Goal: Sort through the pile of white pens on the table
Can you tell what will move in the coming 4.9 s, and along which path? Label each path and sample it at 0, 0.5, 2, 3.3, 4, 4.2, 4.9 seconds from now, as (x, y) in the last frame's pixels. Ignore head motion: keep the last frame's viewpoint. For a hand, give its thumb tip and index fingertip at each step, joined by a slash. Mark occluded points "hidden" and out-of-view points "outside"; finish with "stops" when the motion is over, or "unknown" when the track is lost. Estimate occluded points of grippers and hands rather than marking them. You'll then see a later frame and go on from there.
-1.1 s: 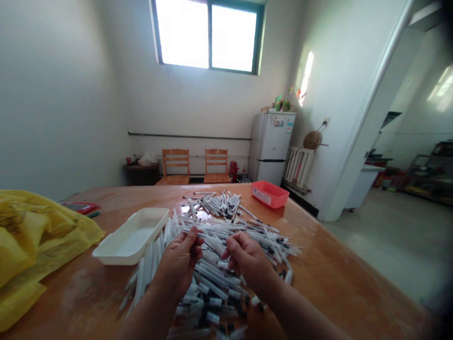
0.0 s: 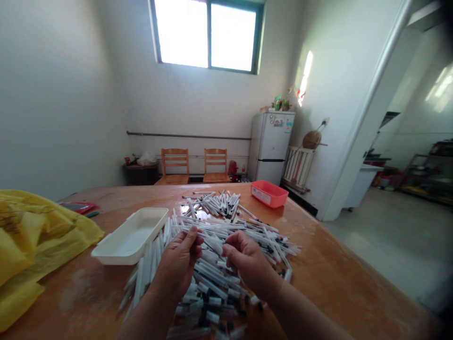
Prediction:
white pen with black tip: (212, 240) (212, 239) (247, 237) hidden hidden hidden hidden
white pen with black tip: (248, 212) (248, 212) (248, 212) (245, 210) (203, 245) (209, 245) (224, 260)
left hand: (199, 230)/(200, 233) (199, 230)/(200, 233) (186, 228)/(181, 220) (198, 242)/(203, 236) (195, 227)/(202, 227) (200, 230)/(207, 227) (180, 225)/(181, 226)
right hand: (223, 243)/(227, 249) (227, 239)/(225, 253) (243, 238)/(243, 240) (253, 211)/(256, 209) (220, 254)/(219, 263) (225, 250)/(220, 267) (223, 262)/(228, 272)

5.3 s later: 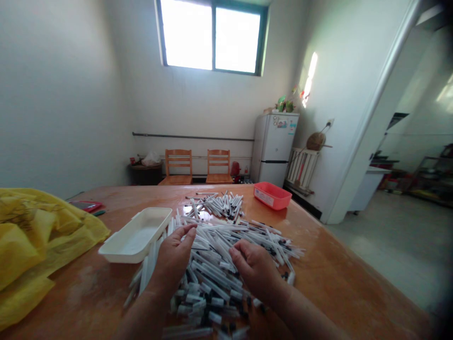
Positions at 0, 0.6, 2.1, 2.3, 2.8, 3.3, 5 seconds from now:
white pen with black tip: (233, 250) (219, 242) (218, 243) (219, 243) (216, 242) (219, 242) hidden
left hand: (197, 228)/(198, 226) (203, 231)/(205, 231) (204, 232)/(206, 235) (204, 232)/(206, 235) (200, 230)/(201, 233) (207, 231)/(209, 234) (202, 252)/(211, 248)
right hand: (233, 250)/(236, 262) (234, 243)/(228, 262) (230, 245)/(232, 258) (233, 241)/(230, 258) (230, 250)/(235, 254) (231, 249)/(230, 257) unknown

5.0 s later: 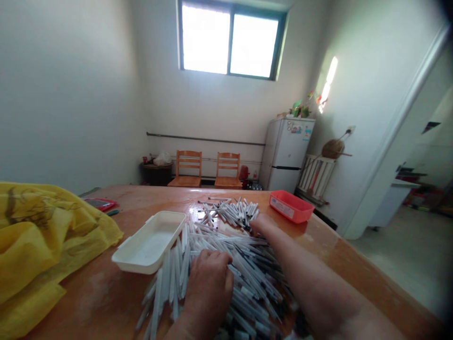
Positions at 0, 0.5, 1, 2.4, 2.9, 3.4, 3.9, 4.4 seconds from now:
white pen with black tip: hidden (259, 212) (270, 224) stops
left hand: (225, 271)/(234, 266) (235, 283)/(246, 276) (237, 275)/(243, 263) (236, 249)/(242, 244) (240, 251)/(241, 256) (237, 250)/(240, 253) (237, 249)/(235, 266) (235, 250)/(241, 250)

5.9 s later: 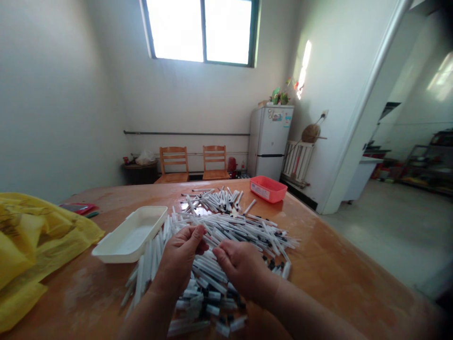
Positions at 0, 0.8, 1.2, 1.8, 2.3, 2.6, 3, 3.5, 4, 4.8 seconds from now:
white pen with black tip: (211, 242) (211, 240) (228, 243) (218, 240) (213, 235) (211, 236) (211, 235) (211, 236) (210, 237) (213, 240)
left hand: (203, 228)/(206, 235) (197, 226)/(199, 230) (193, 224)/(198, 225) (213, 235)/(219, 237) (198, 227)/(201, 227) (196, 227)/(198, 227) (196, 228)/(198, 228) (196, 227)/(198, 227) (197, 228)/(198, 228) (203, 229)/(201, 227)
right hand: (215, 251)/(222, 262) (216, 250)/(220, 263) (227, 241)/(231, 252) (222, 244)/(221, 247) (226, 234)/(225, 253) (223, 238)/(226, 246) (224, 236)/(226, 246) (222, 239)/(225, 249) (224, 237)/(225, 248) (224, 248)/(227, 250)

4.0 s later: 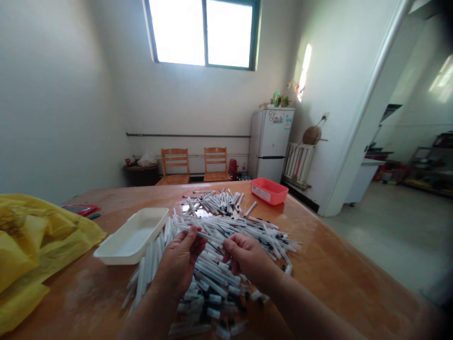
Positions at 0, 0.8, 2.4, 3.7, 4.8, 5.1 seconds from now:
white pen with black tip: (212, 239) (214, 242) (250, 220) hidden hidden hidden
white pen with black tip: hidden hidden hidden hidden (209, 242) (226, 243)
left hand: (198, 230)/(199, 230) (204, 231)/(202, 229) (199, 247)/(207, 236) (210, 245)/(215, 244) (200, 227)/(205, 234) (181, 220)/(184, 231)
right hand: (225, 240)/(227, 250) (225, 251)/(228, 253) (253, 221)/(252, 224) unknown

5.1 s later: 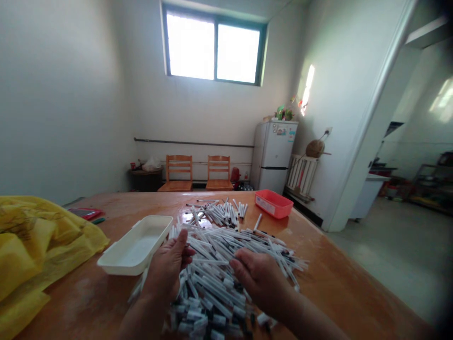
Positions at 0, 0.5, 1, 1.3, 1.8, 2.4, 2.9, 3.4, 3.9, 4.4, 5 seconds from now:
white pen with black tip: (234, 259) (225, 254) (220, 251) (218, 254) (218, 253) (217, 252) (218, 251) (217, 253) (219, 251) (229, 253) hidden
left hand: (189, 232)/(190, 243) (218, 247)/(220, 250) (206, 243)/(206, 243) (204, 244)/(204, 244) (204, 244)/(205, 244) (203, 243)/(203, 244) (205, 242)/(204, 244) (206, 242)/(204, 245) (210, 243)/(207, 239) (206, 241)/(201, 246) (191, 241)/(190, 232)
right hand: (233, 264)/(239, 275) (234, 254)/(231, 265) (233, 255)/(233, 272) (230, 266)/(233, 275) (231, 257)/(232, 272) (231, 256)/(231, 268) (232, 252)/(230, 265) (229, 260)/(231, 268) (229, 265)/(232, 270) (233, 263)/(233, 257) (241, 256)/(244, 259)

